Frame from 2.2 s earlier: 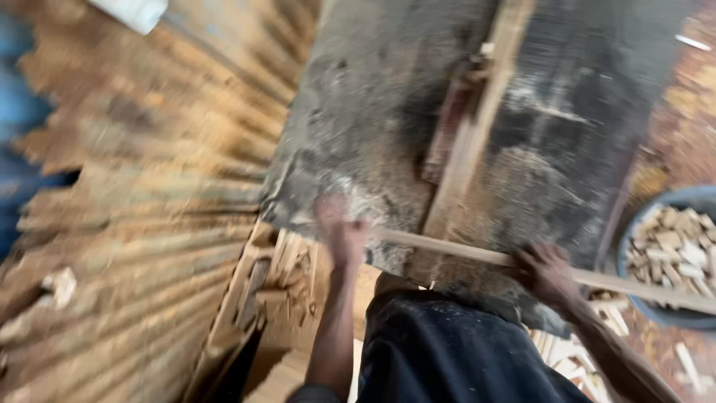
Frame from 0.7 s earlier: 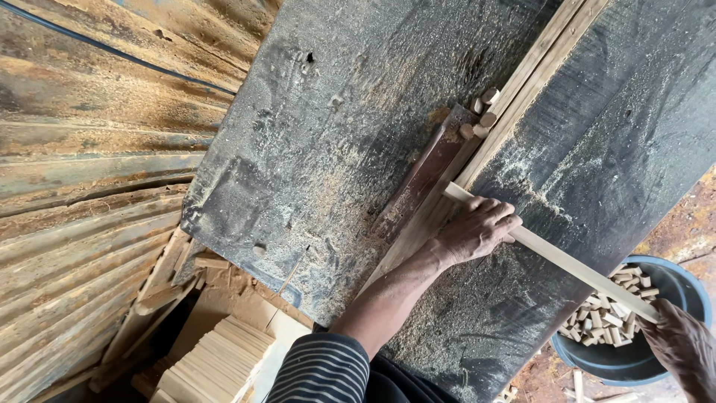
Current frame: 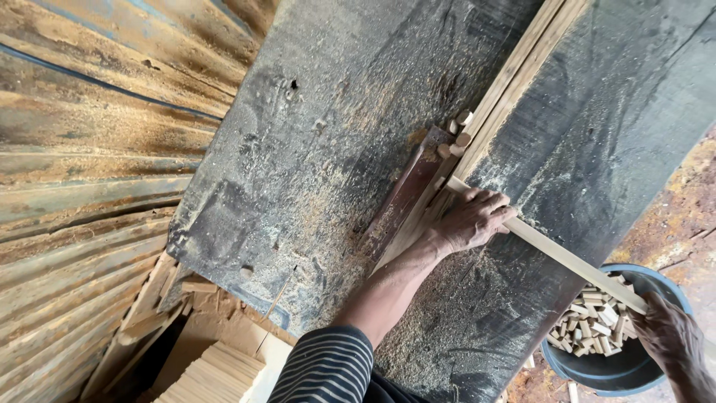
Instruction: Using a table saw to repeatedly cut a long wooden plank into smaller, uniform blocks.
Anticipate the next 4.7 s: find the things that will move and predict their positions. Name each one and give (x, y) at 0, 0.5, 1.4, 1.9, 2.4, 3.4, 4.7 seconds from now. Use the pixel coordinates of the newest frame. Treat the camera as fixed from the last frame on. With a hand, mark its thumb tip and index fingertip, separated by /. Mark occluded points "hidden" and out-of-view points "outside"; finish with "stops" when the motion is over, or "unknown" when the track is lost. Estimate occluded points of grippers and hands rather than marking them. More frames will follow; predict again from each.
long wooden strip: (554, 249) (572, 322) (530, 285) (523, 271) (553, 262) (516, 283) (506, 282)
left hand: (497, 220)/(514, 211) (475, 279)/(479, 268) (402, 218)/(411, 205) (406, 210)/(415, 194) (419, 191)/(428, 176) (401, 218)/(406, 203) (375, 235)/(380, 214)
right hand: (627, 309)/(645, 309) (523, 319)/(531, 288) (479, 263)/(483, 243) (487, 258)/(484, 234) (495, 238)/(503, 221) (449, 252)/(457, 229) (434, 247)/(444, 227)

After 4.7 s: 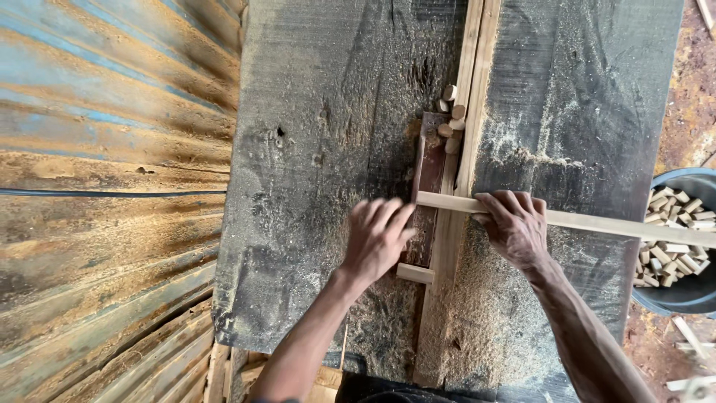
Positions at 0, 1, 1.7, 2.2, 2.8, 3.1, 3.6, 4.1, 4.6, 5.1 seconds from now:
long wooden strip: (568, 221) (608, 182) (569, 214) (585, 202) (613, 187) (594, 230) (582, 220) (583, 196) (615, 194) (574, 222)
small wooden block: hidden (445, 162) (396, 193) (358, 216) stops
small wooden block: hidden hidden hidden hidden (448, 161) (414, 233) (400, 239) (387, 244) stops
left hand: (416, 230)/(412, 207) (439, 169)/(434, 156) (431, 205)/(431, 181) (435, 191)/(430, 179) (440, 172)/(435, 159) (412, 244)/(404, 233) (428, 203)/(426, 188) (432, 188)/(428, 175) (438, 176)/(433, 164) (398, 237)/(389, 214)
right hand: (477, 219)/(478, 196) (518, 176)/(515, 160) (472, 211)/(473, 189) (515, 202)/(511, 187) (520, 178)/(523, 161) (510, 221)/(512, 199) (474, 216)/(473, 192) (517, 200)/(518, 181) (522, 186)/(525, 165) (475, 219)/(473, 197)

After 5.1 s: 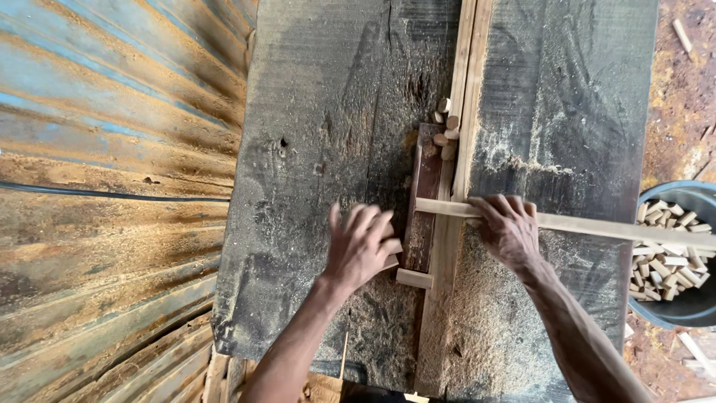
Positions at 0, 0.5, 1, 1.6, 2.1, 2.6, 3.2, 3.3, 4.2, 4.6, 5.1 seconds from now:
long wooden strip: (568, 224) (576, 211) (599, 184) (569, 218) (580, 208) (601, 186) (569, 219) (568, 217) (607, 187) (574, 218) (577, 209)
small wooden block: hidden hidden hidden hidden hidden hidden hidden hidden (445, 170) (376, 200) (357, 203)
left hand: (399, 237)/(390, 216) (432, 200)/(429, 188) (436, 175)/(432, 164) (422, 211)/(422, 192) (431, 202)/(427, 188) (435, 175)/(432, 164) (395, 215)/(388, 190) (421, 210)/(419, 191) (436, 175)/(431, 163) (373, 206)/(366, 196) (427, 201)/(424, 190)
right hand: (473, 224)/(470, 202) (508, 215)/(506, 195) (511, 180)/(512, 163) (469, 215)/(474, 197) (518, 214)/(515, 196) (527, 180)/(520, 169) (473, 215)/(478, 199) (472, 214)/(477, 196) (512, 182)/(515, 166) (484, 215)/(486, 194) (496, 212)/(500, 188)

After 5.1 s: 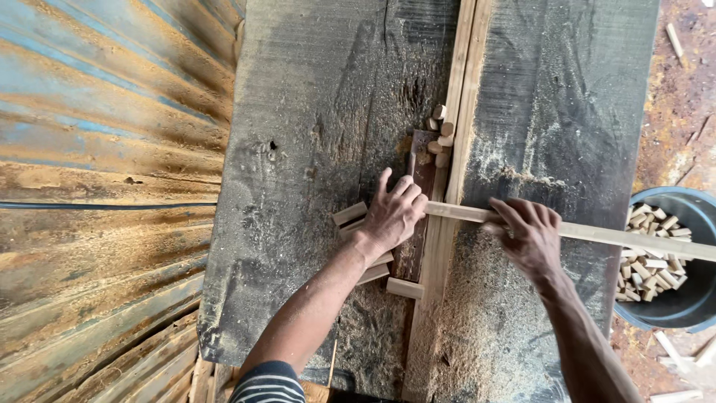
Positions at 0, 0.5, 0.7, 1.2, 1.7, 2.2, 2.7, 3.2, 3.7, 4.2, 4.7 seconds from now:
long wooden strip: (571, 231) (590, 208) (603, 213) (559, 238) (574, 232) (602, 207) (579, 250) (558, 242) (579, 226) (597, 228) (561, 235)
small wooden block: hidden hidden hidden hidden hidden (437, 176) (386, 187) (332, 198) stops
small wooden block: hidden hidden hidden hidden hidden hidden hidden hidden hidden (437, 199) (351, 212)
left hand: (420, 215)/(417, 203) (427, 190)/(424, 179) (427, 188)/(424, 178) (371, 237)/(365, 214) (423, 216)/(419, 204) (426, 183)/(424, 172) (361, 239)/(351, 224) (414, 226)/(416, 205) (426, 208)/(422, 197) (429, 203)/(424, 195) (415, 222)/(415, 202)
right hand: (489, 228)/(494, 203) (496, 201)/(500, 185) (499, 199)/(504, 185) (457, 225)/(461, 208) (498, 230)/(498, 210) (500, 196)/(505, 176) (477, 238)/(483, 221) (458, 230)/(464, 212) (499, 222)/(498, 204) (507, 215)/(509, 195) (462, 229)/(465, 209)

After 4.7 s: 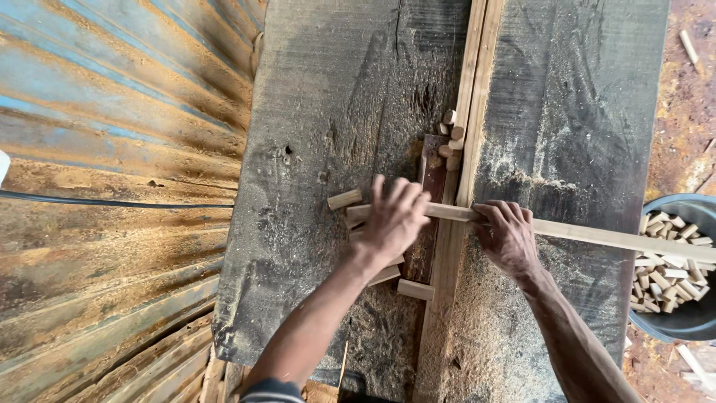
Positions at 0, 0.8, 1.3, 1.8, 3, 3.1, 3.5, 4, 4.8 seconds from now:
long wooden strip: (571, 232) (608, 204) (574, 233) (590, 224) (586, 238) (595, 235) (603, 212) (655, 217) (591, 231)
left hand: (426, 219)/(425, 200) (438, 187)/(436, 174) (414, 255)/(407, 234) (434, 212)/(430, 203) (435, 223)/(437, 205) (435, 217)/(433, 204) (440, 200)/(436, 187) (446, 185)/(439, 184) (443, 222)/(442, 201)
right hand: (472, 227)/(475, 207) (506, 194)/(509, 177) (469, 228)/(474, 209) (508, 224)/(507, 206) (475, 226)/(476, 207) (478, 224)/(478, 204) (509, 211)/(509, 192) (517, 198)/(512, 187) (475, 225)/(476, 204)

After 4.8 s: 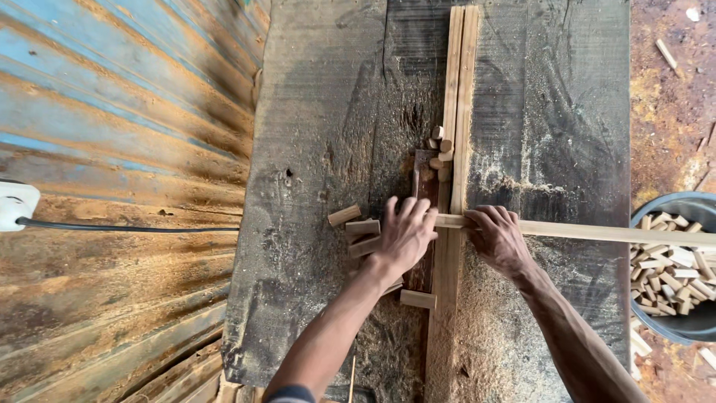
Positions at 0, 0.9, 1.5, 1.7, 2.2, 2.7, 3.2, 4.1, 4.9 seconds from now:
long wooden strip: (573, 231) (596, 221) (576, 227) (572, 223) (594, 203) (562, 233) (576, 220) (564, 235) (582, 204)
small wooden block: hidden (442, 210) (421, 231) (414, 238) (395, 257) stops
small wooden block: hidden hidden hidden hidden (441, 194) (404, 193) (364, 192) stops
left hand: (434, 232)/(432, 212) (437, 211)/(432, 208) (425, 225)/(422, 218) (425, 227)/(421, 215) (430, 198)/(427, 191) (392, 233)/(383, 203) (431, 219)/(425, 210) (385, 229)/(384, 205) (429, 201)/(426, 195)
right hand: (467, 233)/(466, 213) (512, 220)/(509, 204) (469, 232)/(468, 213) (496, 230)/(492, 210) (498, 204)/(498, 187) (464, 237)/(464, 221) (494, 226)/(492, 209) (462, 236)/(461, 219) (498, 211)/(497, 194)

